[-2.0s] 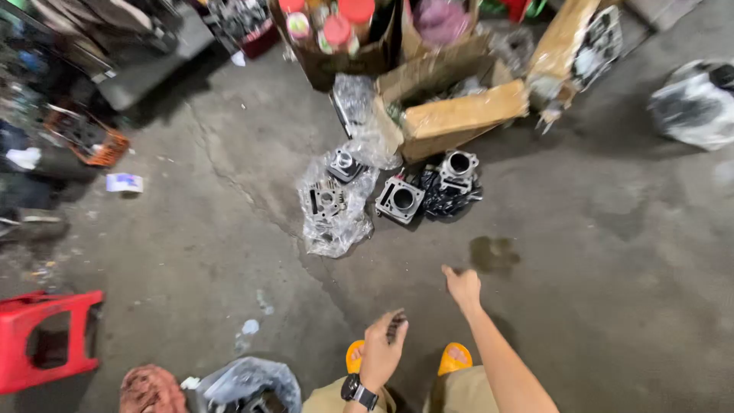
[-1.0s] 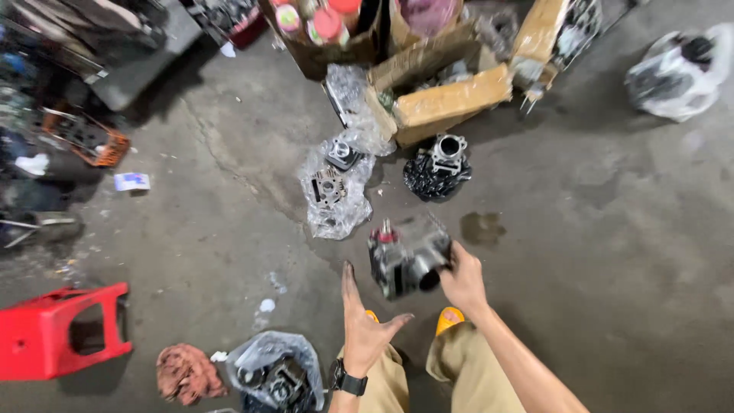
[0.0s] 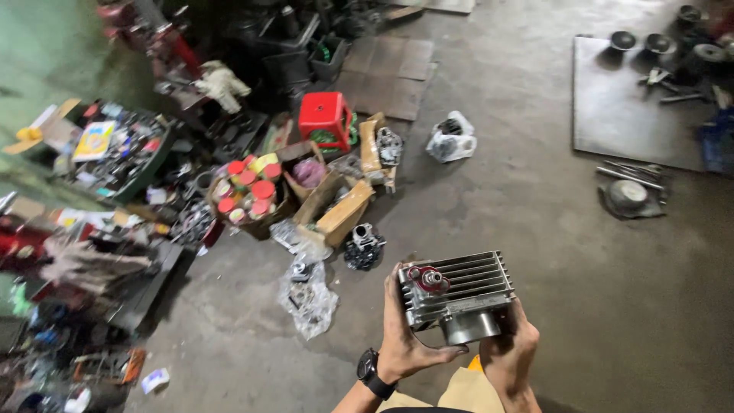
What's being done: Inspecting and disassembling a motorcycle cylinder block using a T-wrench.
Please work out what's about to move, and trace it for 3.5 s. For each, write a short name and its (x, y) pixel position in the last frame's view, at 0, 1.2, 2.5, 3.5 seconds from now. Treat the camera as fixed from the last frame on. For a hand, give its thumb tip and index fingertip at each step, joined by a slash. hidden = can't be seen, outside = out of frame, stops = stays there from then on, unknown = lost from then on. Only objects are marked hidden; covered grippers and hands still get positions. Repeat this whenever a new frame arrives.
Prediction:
finned metal cylinder block with red fitting: (456, 295) (437, 256) outside outside
left hand: (462, 349)/(398, 263) (459, 274)/(397, 261) outside outside
right hand: (489, 319)/(494, 290) (460, 268)/(456, 258) outside outside

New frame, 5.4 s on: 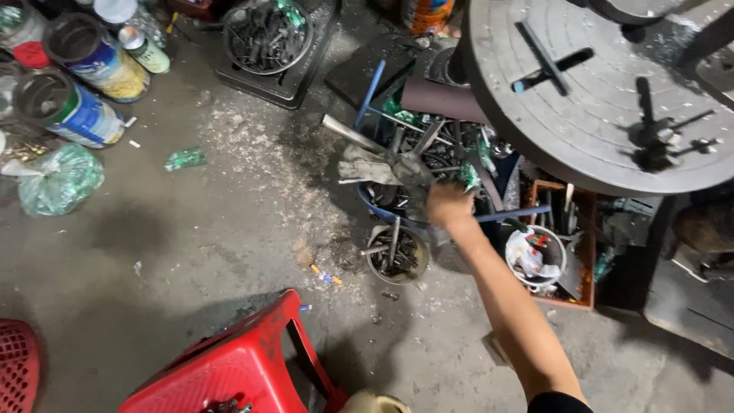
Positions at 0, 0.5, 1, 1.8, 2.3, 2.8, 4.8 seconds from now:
finned metal cylinder block with red fitting: (227, 407) (227, 407) outside outside outside outside outside
T-wrench with blue handle: (373, 106) (373, 106) (477, 217) outside outside outside outside
right hand: (426, 199)/(433, 194) (419, 142)/(416, 119) (453, 188)/(453, 184) outside unknown

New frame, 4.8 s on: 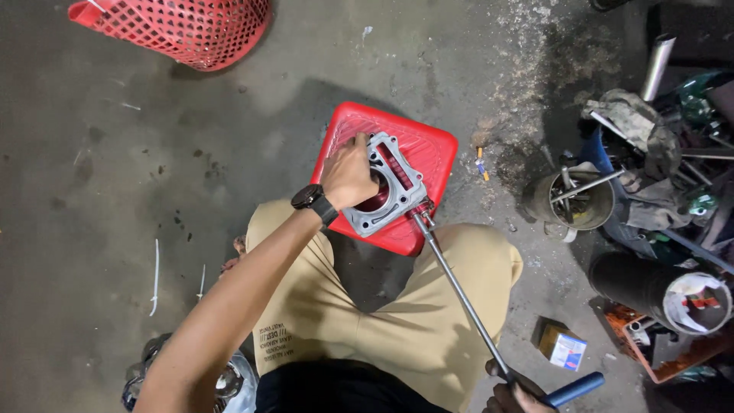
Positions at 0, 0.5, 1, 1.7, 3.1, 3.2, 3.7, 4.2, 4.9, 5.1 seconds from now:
T-wrench with blue handle: (470, 310) (475, 311) (478, 312) (492, 288) (502, 269) (503, 268) (494, 266) (502, 271) (511, 267) (507, 266)
left hand: (369, 178)/(364, 146) (361, 181)/(368, 148) (362, 180)/(369, 146) (369, 170)/(367, 139) (377, 175)/(364, 136) (379, 175)/(365, 136) (374, 171)/(362, 143) (376, 178)/(364, 144) (369, 179)/(355, 141) (370, 185)/(354, 129)

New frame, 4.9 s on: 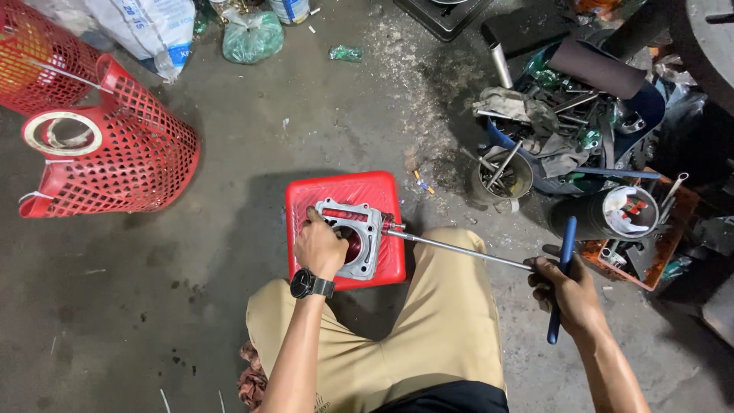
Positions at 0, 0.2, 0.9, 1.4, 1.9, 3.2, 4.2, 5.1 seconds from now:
finned metal cylinder block with red fitting: (350, 239) (349, 242) (353, 244) (350, 246) (350, 247) (346, 256) (349, 247) (346, 242)
T-wrench with blue handle: (476, 255) (472, 255) (480, 255) (475, 253) (476, 249) (494, 268) (499, 240) (475, 232)
left hand: (335, 237)/(311, 213) (338, 242)/(306, 204) (351, 243)/(349, 197) (346, 240)/(351, 212) (343, 237)/(348, 217) (346, 233)/(347, 222) (336, 233)/(349, 213) (340, 225)/(348, 210)
right hand: (540, 262)/(536, 263) (538, 259)/(541, 257) (542, 255)/(546, 258) (532, 248)/(547, 266) (543, 233)/(564, 254) (566, 260)/(561, 265) (572, 255)/(573, 250) (537, 224)/(545, 223)

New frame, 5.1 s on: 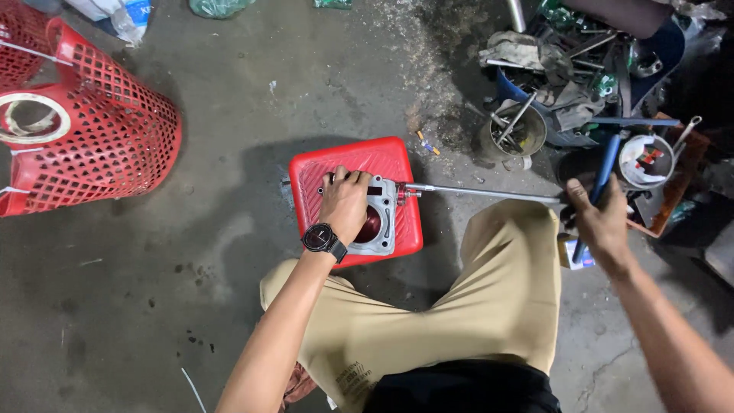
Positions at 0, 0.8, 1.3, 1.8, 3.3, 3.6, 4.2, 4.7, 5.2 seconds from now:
T-wrench with blue handle: (501, 195) (506, 199) (509, 190) (494, 189) (493, 233) (490, 230) (507, 221) (493, 216) (501, 208)
left hand: (358, 197)/(366, 180) (356, 205)/(365, 188) (353, 211)/(360, 184) (342, 204)/(353, 182) (352, 198)/(361, 185) stops
right hand: (571, 184)/(578, 182) (592, 184)/(587, 193) (600, 185)/(616, 187) (563, 194)/(561, 186) (566, 255)/(543, 241) (582, 258)/(545, 230) (582, 247)/(571, 238) (561, 234)/(548, 237) (578, 223)/(570, 185)

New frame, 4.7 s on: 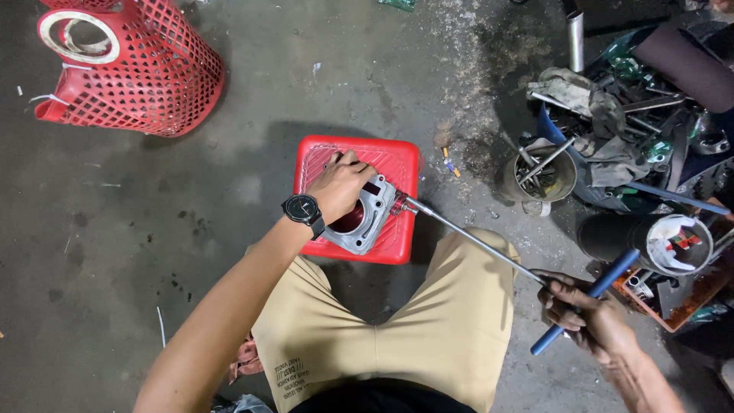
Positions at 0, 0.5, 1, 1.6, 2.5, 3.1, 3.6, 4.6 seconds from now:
T-wrench with blue handle: (495, 251) (498, 244) (558, 252) (504, 307) (497, 290) (496, 283) (501, 285) (506, 299)
left hand: (354, 189)/(372, 176) (351, 190)/(369, 176) (436, 288)/(440, 268) (460, 267)/(471, 273) (456, 251)/(467, 258) (456, 252)/(470, 256) (469, 262)/(482, 264) (502, 293)/(516, 297)
right hand: (560, 291)/(547, 290) (577, 283)/(575, 241) (625, 331)/(636, 327) (583, 372)/(580, 367) (579, 351)/(570, 348) (585, 350)/(578, 327) (585, 353)/(588, 330) (605, 381)/(602, 343)

